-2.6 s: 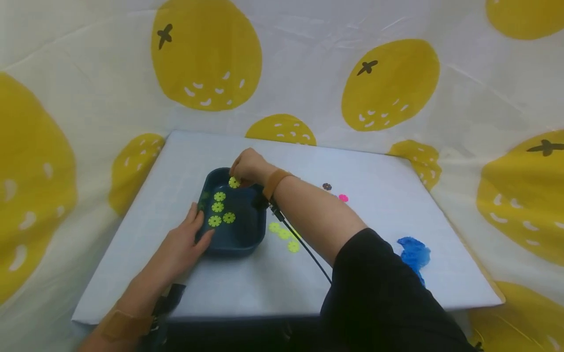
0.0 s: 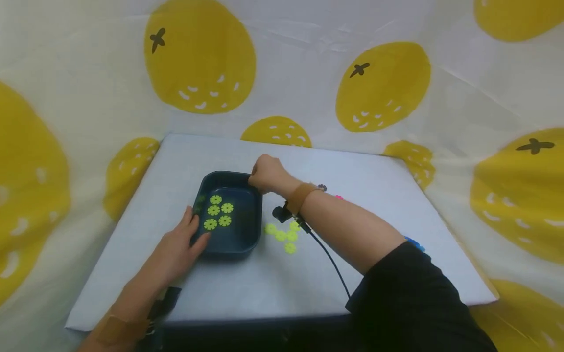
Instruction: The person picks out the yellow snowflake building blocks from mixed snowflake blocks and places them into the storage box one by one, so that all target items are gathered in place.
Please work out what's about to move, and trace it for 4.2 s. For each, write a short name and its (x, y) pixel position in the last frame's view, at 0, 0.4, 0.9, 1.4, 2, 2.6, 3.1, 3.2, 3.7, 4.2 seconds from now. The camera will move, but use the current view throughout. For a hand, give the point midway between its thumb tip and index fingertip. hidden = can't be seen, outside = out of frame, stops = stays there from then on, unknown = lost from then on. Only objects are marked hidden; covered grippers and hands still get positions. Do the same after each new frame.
yellow snowflake block: (294, 226) (294, 226) (294, 226) (298, 227) (299, 227) (307, 203) (310, 184) (310, 181) (309, 177) (274, 173)
right hand: (253, 186) (288, 207) (289, 222) (286, 225) (284, 223) (298, 197) (302, 180) (302, 178) (301, 173) (270, 170)

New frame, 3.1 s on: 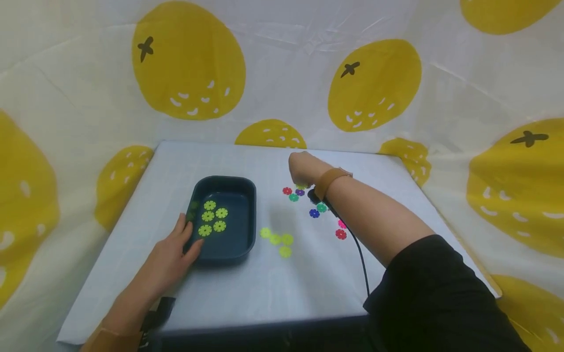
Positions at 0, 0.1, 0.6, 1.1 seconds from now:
yellow snowflake block: (301, 186) (301, 183) (300, 179) (264, 176)
right hand: (294, 182) (294, 180) (292, 175) (260, 173)

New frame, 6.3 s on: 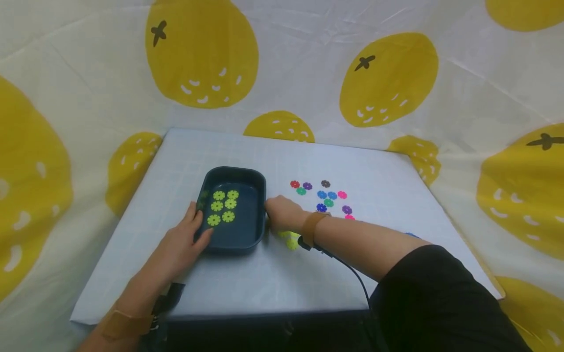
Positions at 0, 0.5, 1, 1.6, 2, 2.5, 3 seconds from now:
yellow snowflake block: (273, 226) (273, 227) (278, 222) (292, 192) (304, 183) (307, 178) (273, 177)
right hand: (266, 225) (266, 226) (270, 219) (282, 189) (294, 181) (298, 176) (266, 174)

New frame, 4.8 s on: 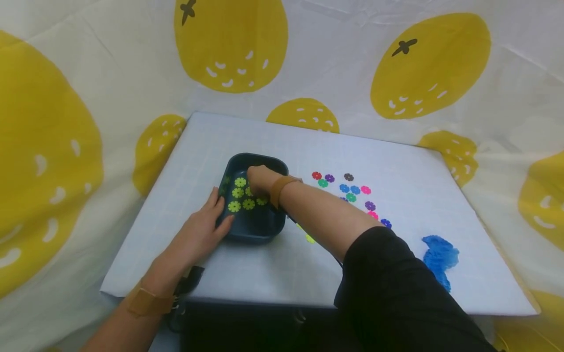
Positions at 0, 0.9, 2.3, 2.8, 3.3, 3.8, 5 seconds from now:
yellow snowflake block: (302, 223) (302, 223) (302, 223) (302, 223) (302, 223) (306, 213) (325, 163)
right hand: (249, 189) (246, 188) (299, 220) (292, 222) (291, 219) (297, 209) (316, 160)

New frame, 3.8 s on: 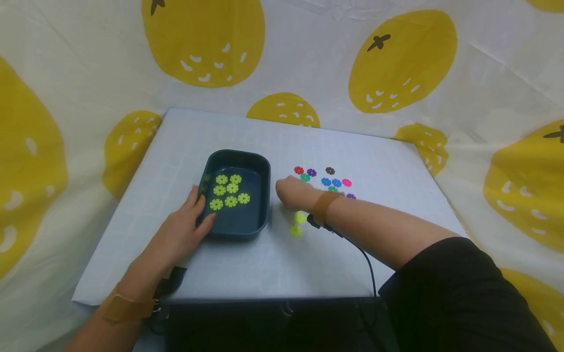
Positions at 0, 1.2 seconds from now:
yellow snowflake block: (290, 208) (307, 157)
right hand: (280, 205) (297, 155)

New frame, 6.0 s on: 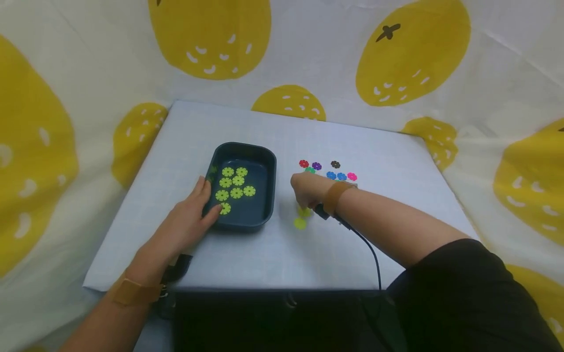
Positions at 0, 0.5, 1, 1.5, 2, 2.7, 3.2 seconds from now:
yellow snowflake block: (304, 212) (304, 212) (305, 213) (304, 212) (302, 201) (312, 143) hidden
right hand: (297, 205) (292, 210) (292, 213) (294, 213) (297, 199) (307, 146) unknown

